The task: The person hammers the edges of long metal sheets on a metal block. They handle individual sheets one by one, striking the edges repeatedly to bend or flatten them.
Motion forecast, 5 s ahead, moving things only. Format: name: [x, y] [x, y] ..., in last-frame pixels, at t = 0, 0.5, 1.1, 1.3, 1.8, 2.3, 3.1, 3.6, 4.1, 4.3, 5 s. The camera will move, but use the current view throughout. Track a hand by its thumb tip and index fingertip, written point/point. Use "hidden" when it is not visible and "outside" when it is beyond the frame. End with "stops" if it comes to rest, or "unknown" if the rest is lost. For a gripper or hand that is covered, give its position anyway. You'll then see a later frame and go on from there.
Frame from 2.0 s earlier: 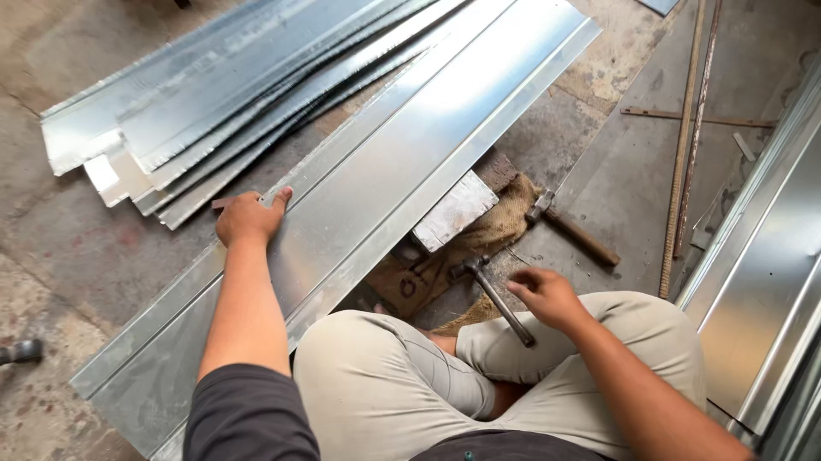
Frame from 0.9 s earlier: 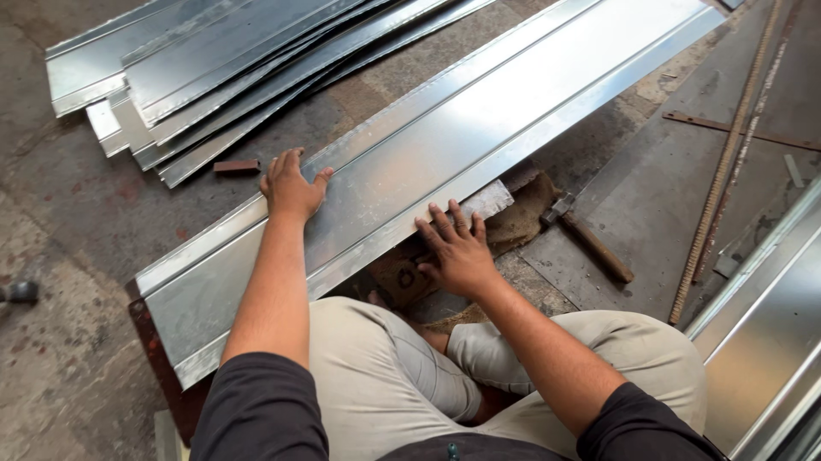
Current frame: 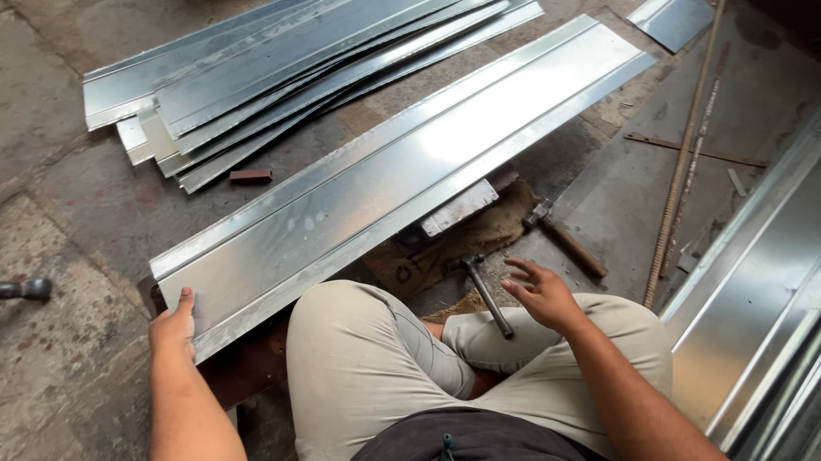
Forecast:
long ribbed galvanized metal sheet: [410, 166] [431, 174] [466, 116] [466, 127] [469, 132] [465, 135] [469, 133] [470, 123] [474, 116] stops
steel-handled ball-peen hammer: [484, 291] [484, 291] [484, 291] [484, 291] [484, 291] [484, 291] [484, 291] [496, 290] [551, 167] [630, 172] [570, 179]
left hand: [188, 286]/[189, 303] [219, 280]/[217, 288] [327, 214]/[292, 227] [369, 206]/[330, 219] [385, 202]/[358, 215] [373, 184]/[352, 211] [406, 175]/[378, 194] [405, 170]/[385, 191] [409, 169]/[395, 188] stops
right hand: [503, 283]/[506, 260] [508, 310]/[509, 296] [508, 314]/[508, 300] [507, 310]/[505, 296] [507, 310]/[504, 296] [502, 308]/[498, 292] [482, 279]/[484, 268] [485, 290]/[496, 289] [565, 206]/[574, 180] [703, 162]/[670, 170] [524, 201]/[529, 187]

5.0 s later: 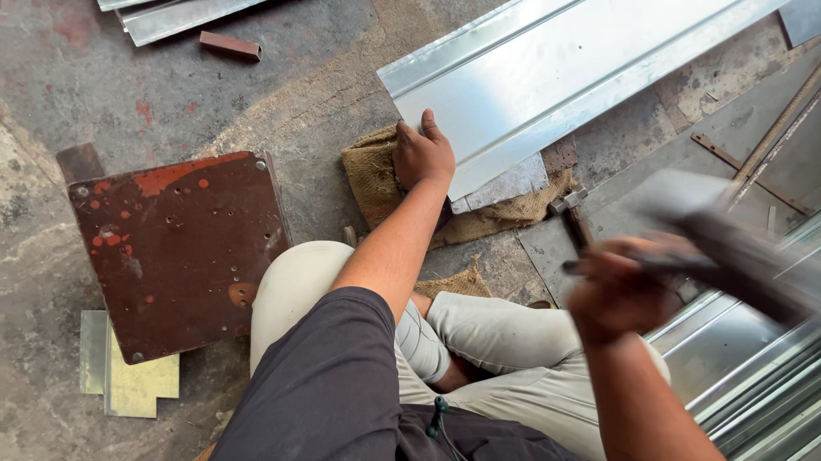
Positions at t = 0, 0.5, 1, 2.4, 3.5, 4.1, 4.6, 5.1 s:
long ribbed galvanized metal sheet: [545, 67] [550, 65] [561, 60] [562, 65] [548, 68] [551, 64] [537, 80] [504, 82]
steel-handled ball-peen hammer: [693, 262] [692, 275] [754, 310] [518, 217] [527, 202] [536, 199] [734, 289] outside
left hand: [429, 113]/[408, 129] [427, 110]/[417, 128] [425, 113]/[412, 129] [422, 113]/[403, 128] [415, 117]/[389, 127] [416, 117]/[389, 128] [416, 121]/[384, 130] [416, 120]/[384, 132]
right hand: [600, 248]/[614, 232] [724, 279]/[710, 270] [656, 302]/[686, 272] [514, 243]/[525, 221] [521, 229]/[535, 210] [539, 222]/[541, 217] [640, 255]/[642, 241] [804, 332]/outside

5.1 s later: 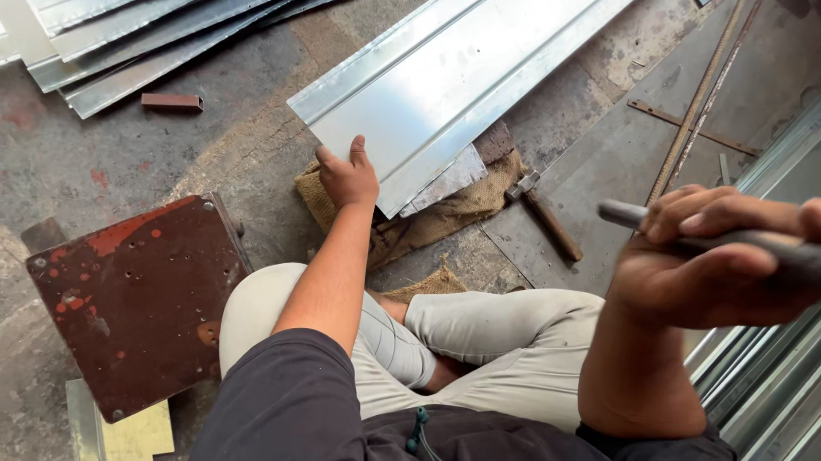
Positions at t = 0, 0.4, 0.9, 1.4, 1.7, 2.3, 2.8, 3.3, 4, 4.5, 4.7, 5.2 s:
long ribbed galvanized metal sheet: [436, 79] [427, 74] [424, 86] [434, 84] [430, 89] [428, 91] [436, 82] [448, 75] [454, 69] [453, 66] [451, 68] [447, 73]
steel-handled ball-peen hammer: [744, 243] [564, 117] [491, 163] [494, 172] [755, 161] [525, 181] [566, 233] [614, 218] [522, 189] [501, 171] [574, 233] [623, 231]
left hand: [361, 134]/[336, 153] [349, 135]/[319, 145] [344, 141]/[318, 158] [345, 145]/[318, 159] [338, 146]/[311, 160] [329, 144]/[293, 153] [357, 122]/[314, 137] [367, 121]/[328, 132] [366, 118]/[329, 127] [363, 119]/[335, 130] [361, 118]/[323, 128] [361, 120]/[322, 127]
right hand: [710, 255]/[742, 213] [558, 175]/[571, 156] [500, 198]/[513, 170] [495, 195]/[503, 192] [688, 202]/[691, 168] [516, 211]/[515, 211] [533, 218]/[526, 227] [572, 235]/[563, 224] [489, 215]/[489, 212] [485, 207]/[488, 198] [525, 237]/[527, 221] [550, 248]/[544, 222]

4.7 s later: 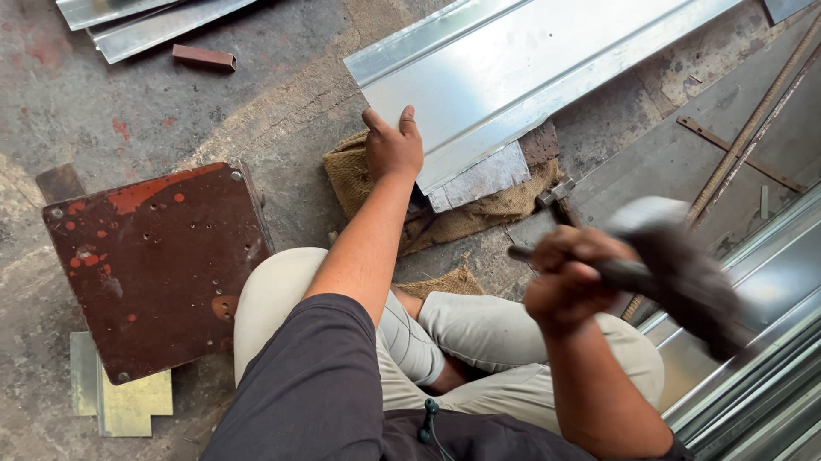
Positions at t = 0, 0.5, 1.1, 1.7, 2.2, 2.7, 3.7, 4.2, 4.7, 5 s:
long ribbed galvanized metal sheet: [513, 67] [508, 71] [496, 77] [496, 82] [489, 88] [494, 88] [484, 83] [491, 83] [497, 87] [498, 86]
steel-handled ball-peen hammer: [641, 275] [706, 287] [683, 301] [617, 266] [734, 316] [767, 278] [643, 159] [552, 164] [550, 171] [623, 216]
left hand: [409, 107]/[367, 111] [409, 108]/[365, 110] [408, 111]/[373, 118] [408, 115]/[363, 114] [405, 120]/[372, 124] [401, 122]/[367, 125] [391, 125]/[350, 122] stops
right hand: [585, 271]/[587, 252] [614, 289]/[610, 258] [608, 285]/[602, 259] [567, 252]/[558, 241] [665, 315]/[648, 274] [689, 297]/[659, 257] [617, 210]/[587, 221] [562, 197]/[541, 218] [554, 186]/[530, 210] [607, 239]/[572, 231]

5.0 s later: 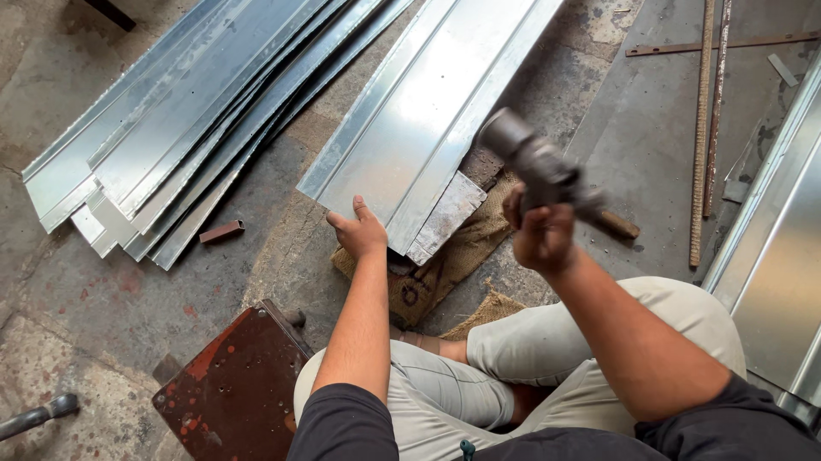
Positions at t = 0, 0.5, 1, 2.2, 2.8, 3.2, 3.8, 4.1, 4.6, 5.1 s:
long ribbed galvanized metal sheet: [423, 115] [438, 87] [402, 140] [442, 115] [434, 107] [431, 110] [431, 116] [434, 115] [432, 127] [441, 118]
steel-handled ball-peen hammer: [541, 179] [541, 219] [547, 251] [510, 236] [428, 213] [570, 249] [632, 244] [455, 169] [462, 201] [462, 206]
left hand: [357, 198]/[330, 213] [360, 192]/[333, 209] [308, 267]/[306, 272] [272, 226]/[274, 248] [272, 221]/[274, 240] [279, 219]/[281, 242] [277, 223]/[281, 247] stops
right hand: [530, 209]/[513, 213] [541, 224]/[538, 246] [539, 241]/[540, 264] [510, 260]/[510, 268] [443, 233]/[457, 232] [507, 270]/[495, 250] [553, 247]/[529, 222] [471, 220]/[480, 225] [473, 229]/[487, 232] [475, 234]/[483, 232]

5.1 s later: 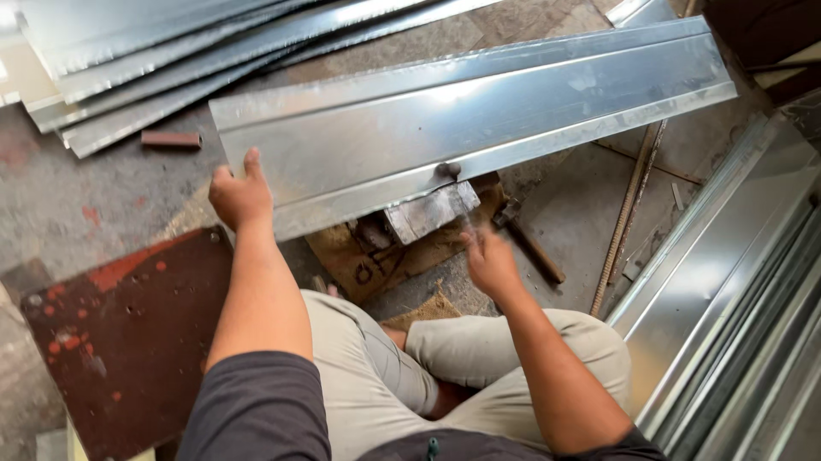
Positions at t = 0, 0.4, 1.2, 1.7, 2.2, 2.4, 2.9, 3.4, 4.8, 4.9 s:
long ribbed galvanized metal sheet: [462, 125] [469, 119] [468, 123] [459, 128] [457, 133] [448, 126] [418, 139] [388, 140] [451, 123] [446, 122]
steel-handled ball-peen hammer: [459, 205] [707, 237] [471, 205] [614, 247] [695, 260] [484, 199] [589, 229] [689, 246] [490, 180] [551, 208]
left hand: [256, 150]/[237, 173] [247, 136]/[227, 161] [232, 138]/[216, 164] [223, 133]/[201, 159] [219, 136]/[201, 166] [218, 132]/[198, 158] [218, 135]/[198, 161] [215, 134]/[199, 162] [288, 134]/[263, 150] [292, 137]/[272, 155]
right hand: [463, 233]/[466, 235] [666, 248]/[639, 220] [470, 226]/[478, 231] [553, 236]/[537, 220] [674, 278]/[654, 245] [488, 226]/[491, 230] [529, 224]/[533, 221] [653, 258]/[624, 239] [476, 224]/[473, 234] [510, 254]/[498, 238]

